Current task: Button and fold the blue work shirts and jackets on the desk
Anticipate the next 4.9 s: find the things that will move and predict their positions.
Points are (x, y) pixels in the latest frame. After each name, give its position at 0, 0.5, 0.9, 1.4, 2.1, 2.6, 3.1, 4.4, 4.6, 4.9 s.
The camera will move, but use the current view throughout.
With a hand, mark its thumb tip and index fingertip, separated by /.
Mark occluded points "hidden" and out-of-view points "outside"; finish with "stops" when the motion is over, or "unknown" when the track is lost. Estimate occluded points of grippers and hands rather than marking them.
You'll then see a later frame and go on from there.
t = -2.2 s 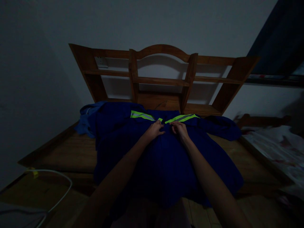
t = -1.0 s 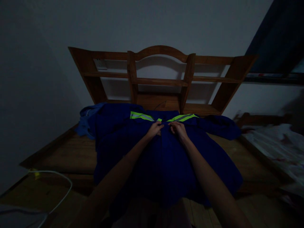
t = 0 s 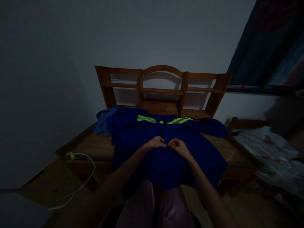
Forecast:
left hand: (168, 147)/(163, 146) (168, 147)/(163, 146) (170, 142)/(166, 144) (171, 141)/(167, 141) (170, 146)/(167, 142) (168, 147)/(168, 142) (169, 146)/(168, 141) (170, 145)/(170, 141) (168, 146)/(169, 143) (168, 145)/(168, 143)
right hand: (171, 145)/(170, 144) (171, 144)/(171, 144) (171, 145)/(170, 145) (171, 144)/(171, 145) (172, 144)/(171, 146) (172, 144)/(172, 146) (172, 144)/(173, 146) (174, 144)/(170, 144) (174, 145)/(169, 144) (178, 141)/(173, 141)

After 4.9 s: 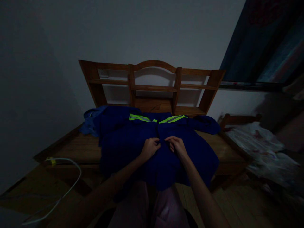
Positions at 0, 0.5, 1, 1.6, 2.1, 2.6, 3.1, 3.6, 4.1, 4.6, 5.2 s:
dark blue work jacket with reflective stripes: (157, 144) (157, 144) (157, 144) (157, 145) (156, 145) (154, 145) (155, 141) (153, 139) stops
left hand: (160, 144)/(161, 142) (159, 144)/(161, 142) (159, 146)/(160, 143) (155, 140)/(155, 138) (114, 148)/(113, 148) (105, 114)/(104, 114) (141, 150)/(139, 143) (135, 129)/(137, 128) (155, 138)/(152, 137) (156, 137)/(153, 134) (155, 139)/(152, 138)
right hand: (170, 140)/(166, 140) (171, 139)/(168, 139) (172, 140)/(168, 139) (171, 139)/(168, 139) (167, 144)/(169, 140) (179, 119)/(181, 117) (168, 127)/(170, 119) (159, 144)/(160, 142) (158, 133)/(156, 127) (157, 133)/(156, 129) (155, 135)/(155, 135)

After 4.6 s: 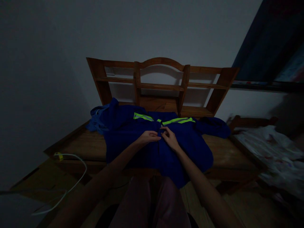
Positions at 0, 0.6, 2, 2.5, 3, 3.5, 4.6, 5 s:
left hand: (161, 138)/(158, 135) (160, 140)/(156, 139) (156, 137)/(156, 136) (156, 137)/(156, 136) (155, 137)/(157, 136) (155, 137)/(157, 136) (156, 139)/(154, 137) (157, 140)/(155, 138)
right hand: (162, 134)/(161, 130) (160, 136)/(160, 136) (160, 138)/(159, 138) (159, 138)/(159, 138) (158, 139)/(159, 139) (158, 139)/(158, 140) (159, 139)/(158, 138) (162, 138)/(157, 138)

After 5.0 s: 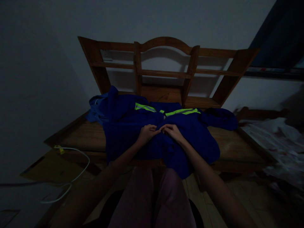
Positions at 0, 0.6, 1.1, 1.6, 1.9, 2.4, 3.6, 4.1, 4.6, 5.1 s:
left hand: (160, 132)/(157, 129) (159, 129)/(158, 128) (159, 128)/(158, 126) (170, 149)/(167, 147) (166, 148)/(165, 146) (158, 134)/(157, 131) (156, 134)/(154, 135) (156, 136)/(154, 137) (156, 135)/(152, 136) (157, 133)/(155, 134)
right hand: (165, 130)/(160, 129) (168, 126)/(163, 127) (168, 124)/(164, 127) (170, 121)/(166, 127) (170, 121)/(167, 127) (163, 129)/(162, 129) (157, 134)/(159, 133) (158, 135)/(158, 136) stops

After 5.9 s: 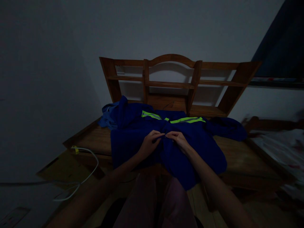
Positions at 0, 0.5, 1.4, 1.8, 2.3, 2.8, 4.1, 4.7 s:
left hand: (161, 139)/(165, 134) (161, 136)/(165, 134) (163, 136)/(163, 134) (165, 137)/(164, 134) (164, 137)/(165, 133) (164, 137)/(163, 135) (157, 136)/(156, 138) (176, 178)/(173, 175)
right hand: (168, 136)/(166, 137) (167, 137)/(165, 135) (167, 137)/(165, 137) (167, 137)/(166, 136) (167, 136)/(166, 135) (168, 136)/(166, 135) (176, 128)/(171, 129) (176, 139)/(179, 135)

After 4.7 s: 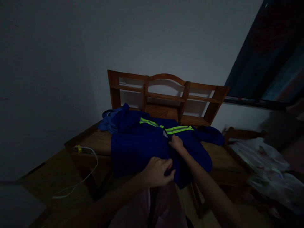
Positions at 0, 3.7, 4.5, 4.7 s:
dark blue work jacket with reflective stripes: (161, 144) (122, 120) stops
left hand: (171, 168)/(168, 167) (124, 120)/(127, 113) (164, 120)/(162, 121) (160, 123)/(159, 124)
right hand: (170, 142)/(172, 139) (171, 130)/(168, 131) (171, 127)/(169, 128) (170, 127)/(168, 127)

